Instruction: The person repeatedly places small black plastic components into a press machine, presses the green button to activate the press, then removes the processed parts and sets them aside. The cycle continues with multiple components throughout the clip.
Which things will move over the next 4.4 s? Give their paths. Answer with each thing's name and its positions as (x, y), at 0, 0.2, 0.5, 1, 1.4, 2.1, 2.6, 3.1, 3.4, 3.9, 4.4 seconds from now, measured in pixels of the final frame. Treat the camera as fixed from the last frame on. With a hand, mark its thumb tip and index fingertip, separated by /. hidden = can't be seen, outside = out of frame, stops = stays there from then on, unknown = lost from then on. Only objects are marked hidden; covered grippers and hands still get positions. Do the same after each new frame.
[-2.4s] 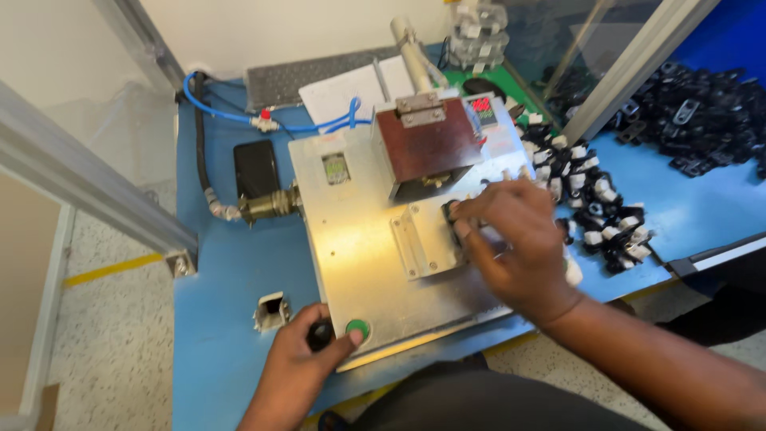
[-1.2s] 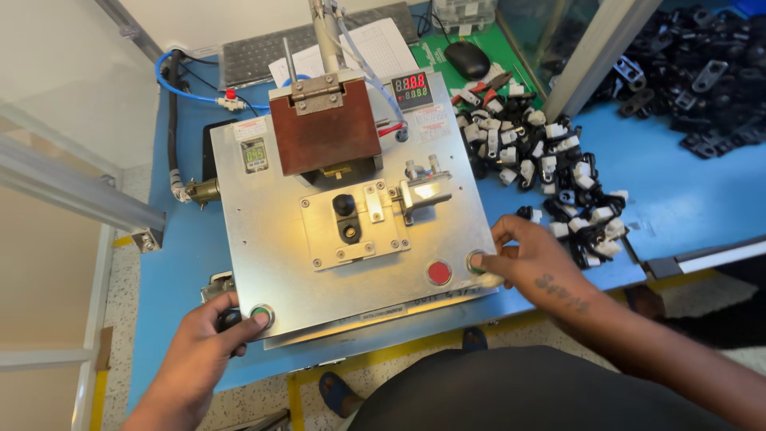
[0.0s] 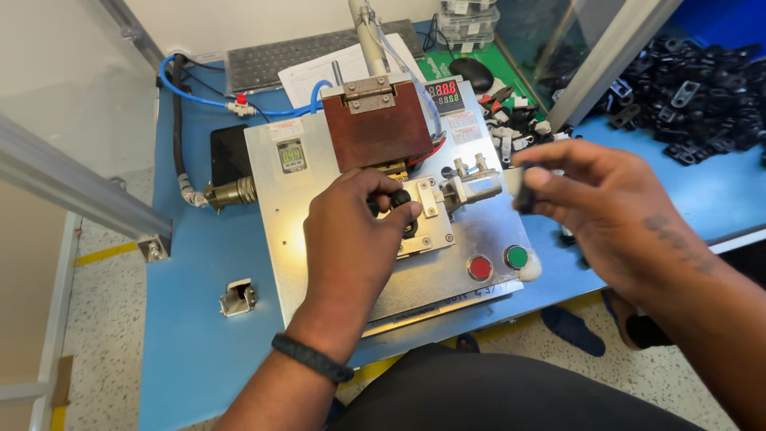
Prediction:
black plastic components bunch: hidden hidden (216, 262) (258, 336) (266, 327) (268, 343) (238, 339) (267, 329) (260, 325) (269, 325) (269, 324)
small black plastic component: (403, 211) (407, 217) (261, 253) (278, 327) hidden hidden hidden hidden hidden hidden hidden
small black plastic component: (522, 188) (451, 204) (409, 217) (400, 217) (406, 218) (406, 218) (395, 212) (401, 211) (403, 221) stops
left hand: (416, 210)/(396, 195) (400, 199)/(379, 191) (245, 238)/(232, 238) (301, 318)/(287, 317) (308, 326)/(297, 319) (284, 323)/(284, 318) (267, 318)/(271, 322) (304, 323)/(300, 324) (303, 319)/(297, 315) (312, 321)/(303, 315) (310, 321)/(295, 318)
right hand: (536, 179)/(522, 169) (442, 196)/(436, 177) (386, 214)/(388, 194) (394, 223)/(394, 192) (513, 259)/(516, 254) (462, 237)/(471, 195) (369, 226)/(373, 217) (368, 213)/(371, 216) (446, 198)/(455, 182) (519, 265)/(519, 262) (521, 258)/(525, 254)

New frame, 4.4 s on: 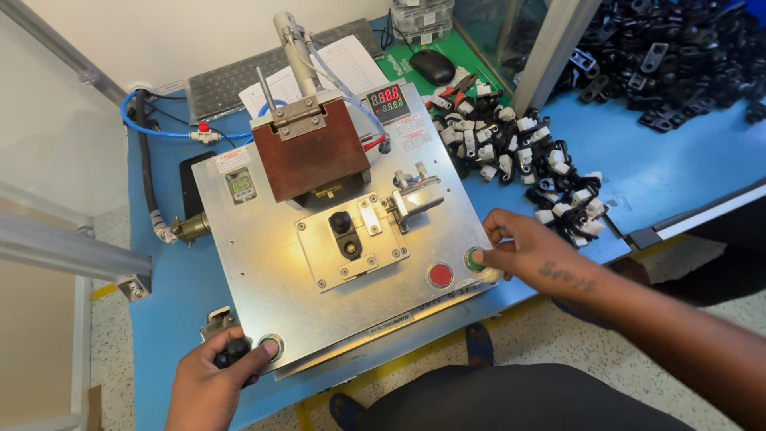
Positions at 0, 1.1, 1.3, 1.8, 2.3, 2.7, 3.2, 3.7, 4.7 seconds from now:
black plastic components bunch: (232, 353) (238, 353) (236, 318) (188, 340) (142, 361) (198, 366) (210, 367) outside hidden
small black plastic component: (346, 235) (346, 235) (346, 235) (329, 241) (205, 340) (237, 348) hidden hidden hidden
small black plastic component: hidden hidden hidden (464, 126) (326, 241) (335, 247) (335, 247) (335, 247) (312, 255)
left hand: (272, 345)/(262, 342) (274, 338)/(267, 337) (284, 296)/(267, 292) (349, 229)/(320, 218) (182, 333)/(174, 330) (245, 368)/(232, 349) (266, 361)/(246, 351) outside (217, 375)/(209, 350)
right hand: (470, 257)/(478, 251) (501, 212)/(498, 206) (523, 151)/(513, 134) (470, 141)/(467, 126) (286, 259)/(285, 237) (341, 260)/(337, 214) (467, 276)/(477, 271) (357, 265)/(349, 233) (280, 263)/(264, 261)

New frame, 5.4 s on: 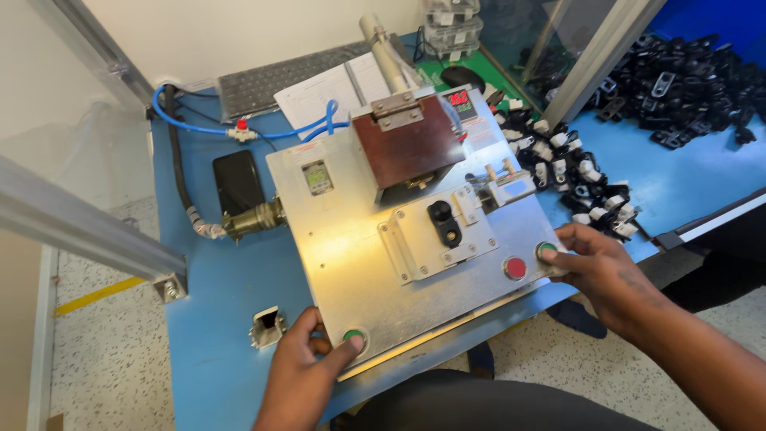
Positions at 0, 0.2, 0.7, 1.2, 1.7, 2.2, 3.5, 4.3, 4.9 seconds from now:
small black plastic component: (445, 224) (445, 224) (446, 218) (448, 227) (448, 227) (448, 227) (285, 323) (307, 356) (318, 353)
left hand: (361, 341)/(349, 323) (361, 341)/(348, 321) (366, 335)/(352, 325) (365, 337)/(350, 326) (358, 336)/(346, 328) (376, 335)/(358, 330) (286, 315)/(275, 310) (358, 344)/(348, 332) (370, 347)/(354, 328)
right hand: (544, 251)/(544, 250) (550, 251)/(556, 241) (462, 245)/(449, 220) (547, 238)/(563, 205) (551, 258)/(551, 252) (567, 239)/(561, 246) (420, 230)/(416, 211) (550, 255)/(543, 250) (487, 246)/(484, 205)

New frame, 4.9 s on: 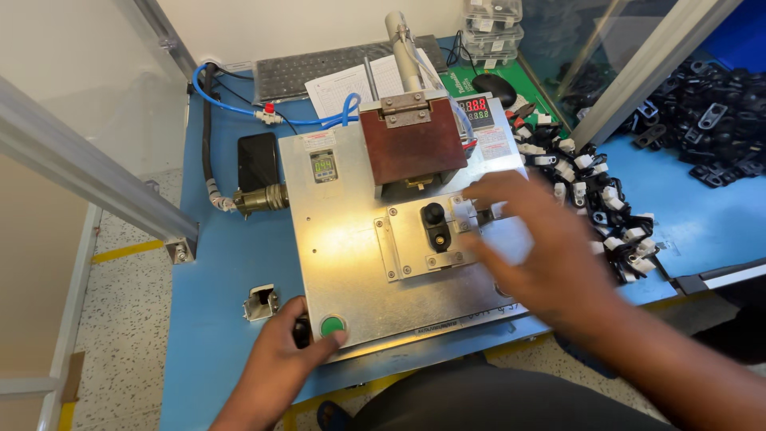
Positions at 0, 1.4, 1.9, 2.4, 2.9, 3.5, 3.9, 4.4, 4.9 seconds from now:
small black plastic component: (302, 332) (294, 331) (288, 327) (290, 332) (281, 338) (285, 317) (270, 303) (252, 286) (234, 270)
small black plastic component: (436, 226) (436, 226) (436, 226) (436, 226) (436, 226) (436, 226) (435, 234) (433, 233) (277, 248)
small black plastic component: hidden hidden hidden hidden hidden hidden (609, 193) (465, 214) (463, 219)
left hand: (345, 332)/(336, 312) (327, 324)/(323, 321) (332, 323)/(329, 315) (339, 323)/(331, 318) (338, 328)/(328, 326) (372, 299)/(338, 281) (471, 237)/(455, 210) (425, 219)/(412, 203) (259, 247)/(251, 246)
right hand: (468, 248)/(471, 207) (534, 276)/(544, 265) (543, 277)/(543, 272) (551, 278)/(551, 275) (564, 279)/(562, 272) (620, 221)/(631, 204) (633, 192)/(631, 184) (443, 196)/(456, 196) (410, 220)/(432, 216)

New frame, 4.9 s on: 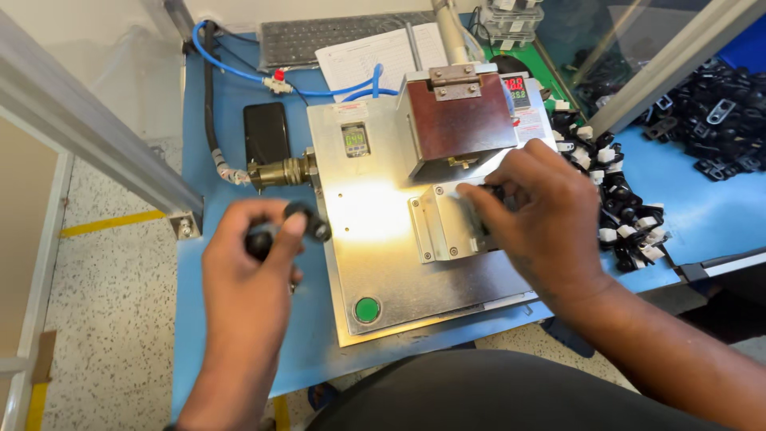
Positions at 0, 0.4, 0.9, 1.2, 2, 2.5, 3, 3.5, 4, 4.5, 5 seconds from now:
small black plastic component: (259, 244) (260, 318) (302, 320) (319, 310) (313, 304) (310, 309) (319, 311) (305, 321) (305, 319) (304, 318) (317, 309)
small black plastic component: (308, 221) (287, 295) (312, 305) (323, 303) (310, 301) (301, 307) (309, 306) stops
small black plastic component: (497, 198) (581, 229) (556, 255) (475, 203) (466, 196) (456, 212) (456, 212) (468, 207) (466, 203) (467, 209) (472, 213)
left hand: (306, 218)/(295, 216) (281, 285)/(271, 272) (346, 307)/(338, 297) (367, 308)/(358, 303) (357, 305)/(341, 298) (355, 306)/(334, 303) (363, 314)/(347, 311) (319, 299)/(322, 300) (303, 303)/(309, 298) (353, 310)/(342, 304) (362, 311)/(341, 310)
right hand: (470, 193)/(497, 189) (556, 198)/(579, 201) (553, 222)/(577, 220) (459, 195)/(486, 189) (466, 184)/(491, 179) (588, 263)/(583, 249) (574, 262)/(573, 259) (498, 225)/(514, 194) (474, 207)/(481, 201) (496, 200)/(498, 190) (572, 262)/(571, 258)

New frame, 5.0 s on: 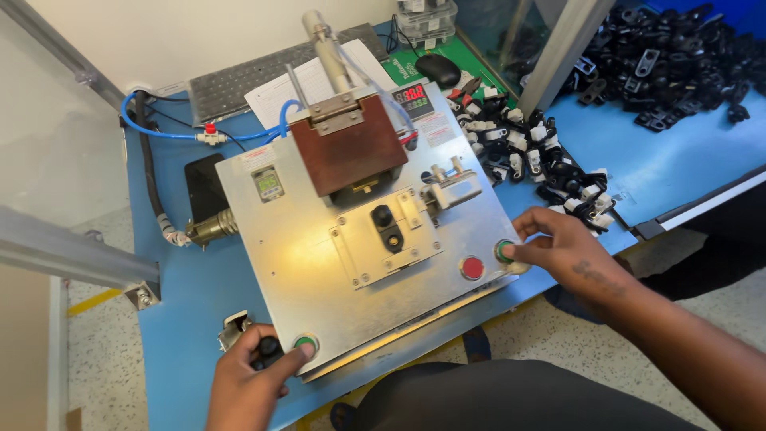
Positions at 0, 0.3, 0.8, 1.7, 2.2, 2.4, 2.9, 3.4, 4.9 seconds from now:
small black plastic component: (263, 353) (267, 348) (265, 327) (170, 343) (234, 358) (239, 351) (240, 361) (183, 421) (234, 359)
small black plastic component: (387, 229) (387, 229) (387, 229) (229, 314) (261, 346) (263, 342) (261, 351) (213, 386) (258, 353)
small black plastic component: hidden hidden (567, 174) (384, 222) (382, 229) (382, 229) (382, 229) (375, 223) (377, 231)
left hand: (307, 345)/(292, 347) (307, 346)/(293, 343) (315, 300)/(291, 289) (221, 308)/(216, 299) (290, 349)/(274, 348) (299, 344)/(279, 344) (293, 337)/(278, 344) (225, 376)/(218, 369) (292, 353)/(276, 354)
right hand: (504, 253)/(510, 247) (510, 249)/(512, 241) (572, 180)/(567, 159) (358, 232)/(348, 211) (430, 230)/(439, 179) (493, 251)/(499, 242) (488, 224)/(493, 189) (356, 240)/(348, 226) (489, 258)/(495, 247)

